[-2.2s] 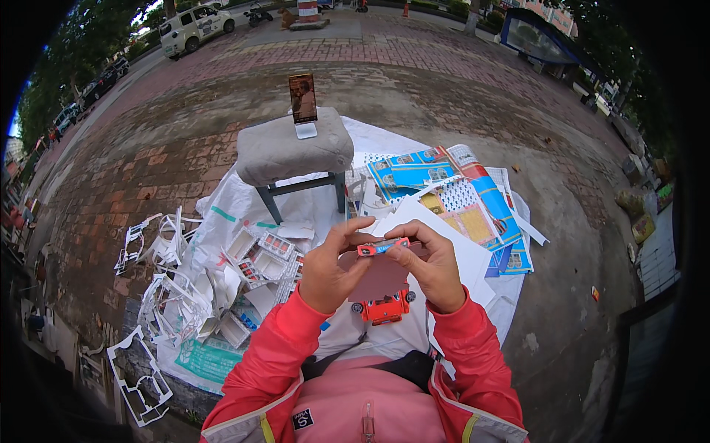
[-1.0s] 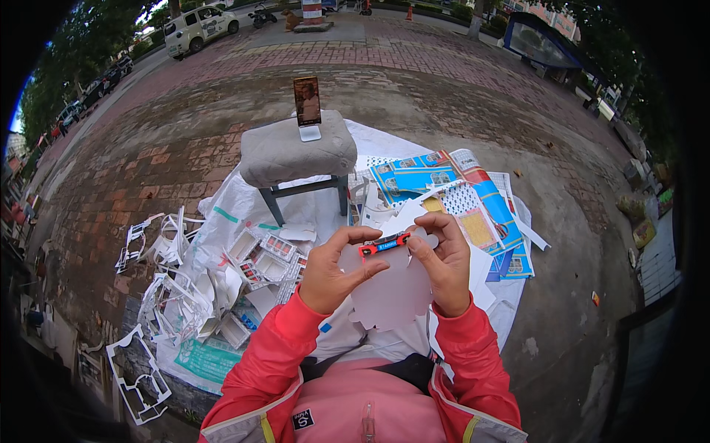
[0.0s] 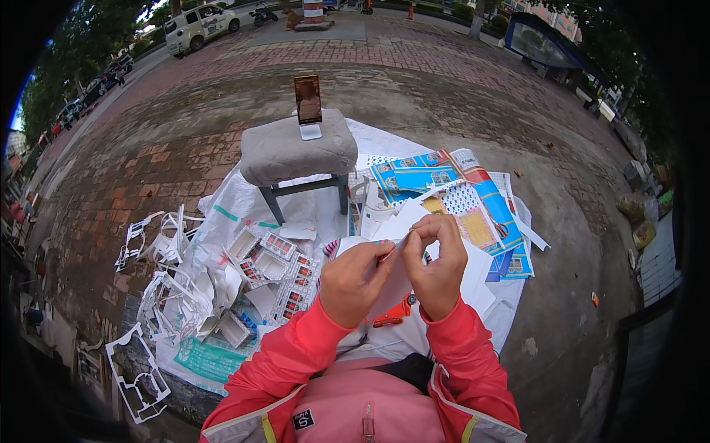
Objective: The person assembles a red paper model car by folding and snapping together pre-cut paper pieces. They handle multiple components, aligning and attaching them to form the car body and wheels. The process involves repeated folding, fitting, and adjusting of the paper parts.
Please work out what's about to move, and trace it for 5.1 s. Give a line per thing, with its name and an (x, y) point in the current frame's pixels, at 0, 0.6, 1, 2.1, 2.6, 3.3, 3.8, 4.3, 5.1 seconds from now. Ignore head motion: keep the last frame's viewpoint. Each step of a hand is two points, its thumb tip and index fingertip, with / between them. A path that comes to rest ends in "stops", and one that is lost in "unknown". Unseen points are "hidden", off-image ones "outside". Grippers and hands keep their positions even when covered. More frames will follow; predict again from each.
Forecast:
red paper car body cutout: (388, 279) (388, 279) (380, 281) (398, 225) (391, 208) (388, 219) (386, 216) (389, 207) (389, 202)
left hand: (387, 254)/(385, 245) (371, 239)/(370, 234) (367, 230)/(364, 227) (366, 254)/(371, 222) (371, 255)/(374, 229) (367, 275)/(378, 244) (366, 262)/(371, 251) (364, 267)/(367, 257) (372, 255)/(365, 251)
right hand: (415, 234)/(419, 230) (410, 242)/(414, 242) (390, 255)/(395, 250) (409, 273)/(401, 263) (414, 262)/(404, 235) (414, 263)/(410, 250) (413, 260)/(408, 250) (409, 263)/(409, 255) (398, 252)/(414, 251)

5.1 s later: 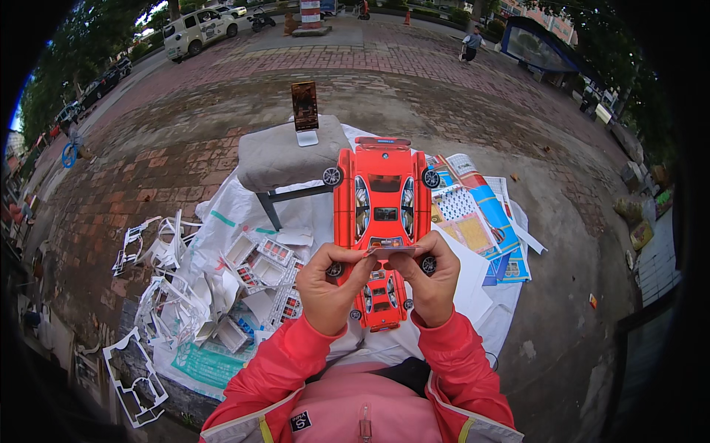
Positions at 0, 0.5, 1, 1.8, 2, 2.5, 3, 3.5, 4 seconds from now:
red paper car body cutout: (385, 208) (384, 208) (377, 207) (378, 235) (379, 238) (384, 233) (381, 238) (388, 231) (382, 229)
left hand: (368, 261)/(361, 256) (369, 256)/(358, 252) (359, 259)/(358, 250) (371, 273)/(369, 226) (369, 277)/(369, 223) (370, 268)/(371, 222) (355, 245)/(367, 222) (360, 275)/(373, 248) (359, 267)/(366, 255)
right hand: (394, 257)/(409, 256) (394, 251)/(410, 243) (411, 255)/(416, 230) (393, 270)/(391, 236) (394, 272)/(392, 232) (399, 265)/(396, 238) (405, 272)/(395, 241) (406, 268)/(403, 252) (397, 264)/(397, 254)

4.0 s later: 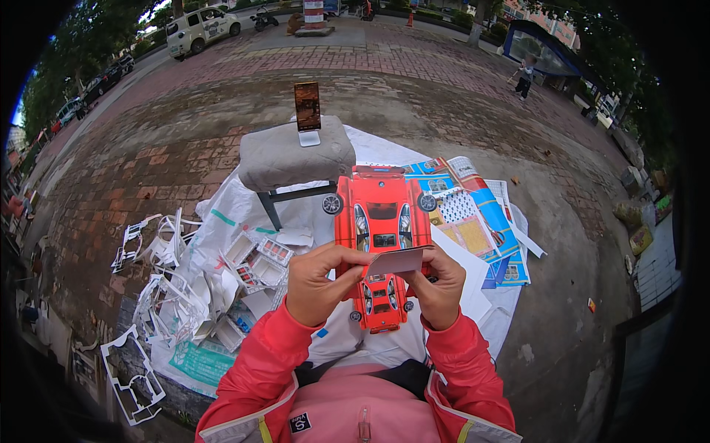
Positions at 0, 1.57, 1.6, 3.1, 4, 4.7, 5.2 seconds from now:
red paper car body cutout: (384, 230) (377, 230) (378, 230) (383, 189) (375, 208) (387, 219) (388, 216)
left hand: (360, 268)/(367, 256) (365, 273)/(366, 227) (365, 273)/(366, 226) (317, 234)/(308, 205) (354, 261)/(360, 217) (361, 271)/(371, 255) (366, 263)/(368, 254)
right hand: (398, 266)/(398, 256) (381, 290)/(387, 246) (380, 290)/(387, 245) (418, 240)/(417, 220) (415, 258)/(404, 237) (411, 268)/(410, 256) (408, 261)/(413, 253)

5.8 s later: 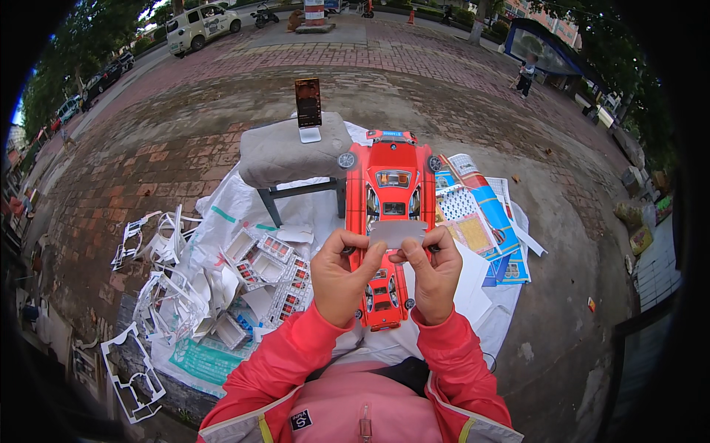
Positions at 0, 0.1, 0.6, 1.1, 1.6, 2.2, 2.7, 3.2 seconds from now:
red paper car body cutout: (393, 204) (393, 204) (387, 205) (389, 197) (392, 194) (385, 188) (397, 185) (408, 184)
left hand: (381, 247)/(371, 245) (382, 247)/(371, 245) (354, 237)/(374, 233) (375, 262)/(375, 228) (380, 264)/(378, 218) (380, 264)/(380, 225) (381, 260)/(386, 229) (381, 250)/(387, 230)
right hand: (408, 243)/(417, 244) (408, 242)/(416, 244) (424, 244)/(401, 235) (416, 251)/(408, 238) (402, 261)/(402, 236) (403, 260)/(399, 241) (405, 257)/(406, 236) (407, 253)/(413, 234)

